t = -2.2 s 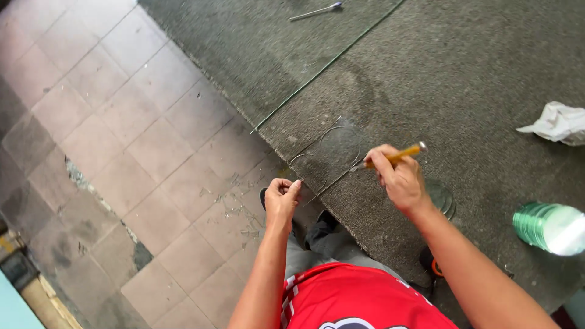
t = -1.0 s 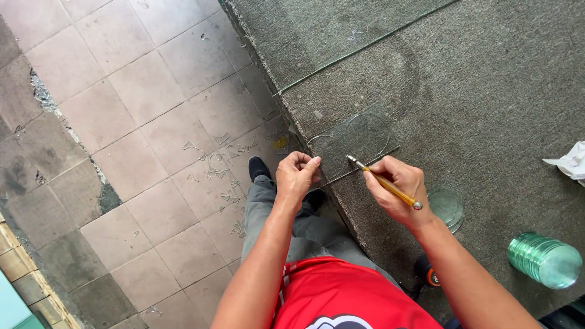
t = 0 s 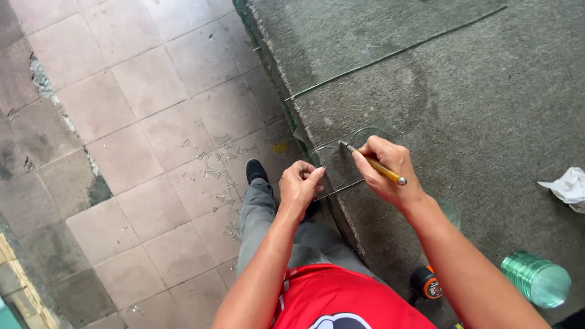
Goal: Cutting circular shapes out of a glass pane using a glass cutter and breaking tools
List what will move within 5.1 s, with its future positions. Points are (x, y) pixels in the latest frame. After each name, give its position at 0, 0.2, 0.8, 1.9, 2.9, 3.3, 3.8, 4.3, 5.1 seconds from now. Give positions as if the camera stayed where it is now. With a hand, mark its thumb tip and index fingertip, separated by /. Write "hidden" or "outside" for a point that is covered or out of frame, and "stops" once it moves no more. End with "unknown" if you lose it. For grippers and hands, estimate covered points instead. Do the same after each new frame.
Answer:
yellow-handled glass cutter: (373, 163) (370, 161) (397, 183) (420, 238) outside outside outside outside outside
clear circle-scored glass piece: (328, 169) (328, 170) (329, 173) (373, 208) (330, 276) (327, 294) (337, 300) (352, 297) (339, 318)
clear circle-scored glass piece: (368, 148) (367, 149) (365, 154) (359, 156) stops
left hand: (321, 170)/(318, 174) (322, 171)/(318, 174) (318, 175)/(316, 176) (367, 217)/(362, 205) (328, 276)/(331, 267) (325, 294)/(327, 285) (330, 300)/(330, 291) (349, 304)/(347, 293) outside/(341, 318)
right hand: (357, 154)/(364, 159) (353, 152)/(360, 157) (379, 170)/(367, 151) (403, 216)/(395, 223) outside/(322, 328) outside outside outside outside

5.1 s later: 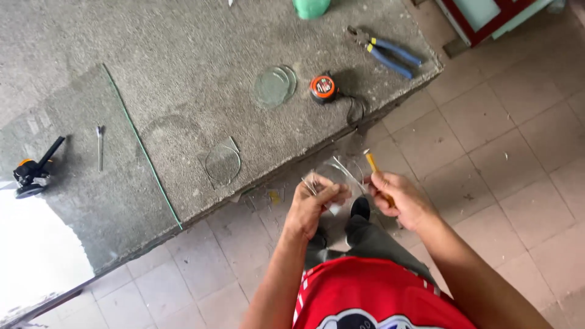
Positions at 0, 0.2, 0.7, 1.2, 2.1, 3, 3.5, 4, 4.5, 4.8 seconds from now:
yellow-handled glass cutter: (381, 183) (377, 177) (304, 106) (258, 101) (208, 125) (208, 156) (224, 155) (277, 171) (306, 213) (330, 206)
clear circle-scored glass piece: (338, 183) (342, 181) (304, 129) (269, 82) stops
clear circle-scored glass piece: (223, 164) (223, 164) (223, 164) (223, 164) (213, 191) (208, 188) (211, 185) (217, 205) (249, 202) (258, 199)
left hand: (341, 183)/(333, 184) (335, 190)/(329, 190) (297, 194)/(297, 197) (237, 188)/(239, 187) (225, 194)/(227, 199) (215, 192)/(221, 199) (216, 192)/(223, 200) (218, 211)/(216, 210) (246, 211)/(241, 208) (257, 207)/(253, 205)
right hand: (371, 168)/(371, 186) (357, 174)/(359, 179) (292, 111)/(300, 116) (252, 112)/(253, 106) (197, 138)/(211, 147) (203, 168)/(204, 164) (216, 166)/(221, 159) (277, 170)/(285, 179) (302, 209)/(308, 220) (332, 207)/(333, 217)

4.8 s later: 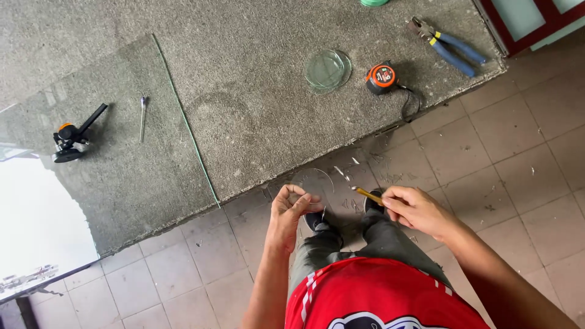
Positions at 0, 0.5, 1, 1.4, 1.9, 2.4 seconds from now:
yellow-handled glass cutter: (383, 203) (404, 180) (388, 41) (371, 35) (366, 36) (366, 36)
clear circle-scored glass piece: (313, 188) (308, 111) (320, 64) hidden hidden hidden
short stack of clear glass discs: (328, 71) (328, 71) (328, 71) (323, 65) (328, 69) (315, 50)
left hand: (309, 197)/(304, 194) (302, 122)/(302, 121) (311, 79)/(291, 68) (351, 75)/(303, 38) (351, 79)/(318, 50) (336, 58)/(303, 34)
right hand: (385, 204)/(385, 214) (409, 189)/(401, 174) (394, 49)/(385, 38) (381, 44)/(375, 31) (397, 63)/(395, 51) (389, 26)/(387, 14)

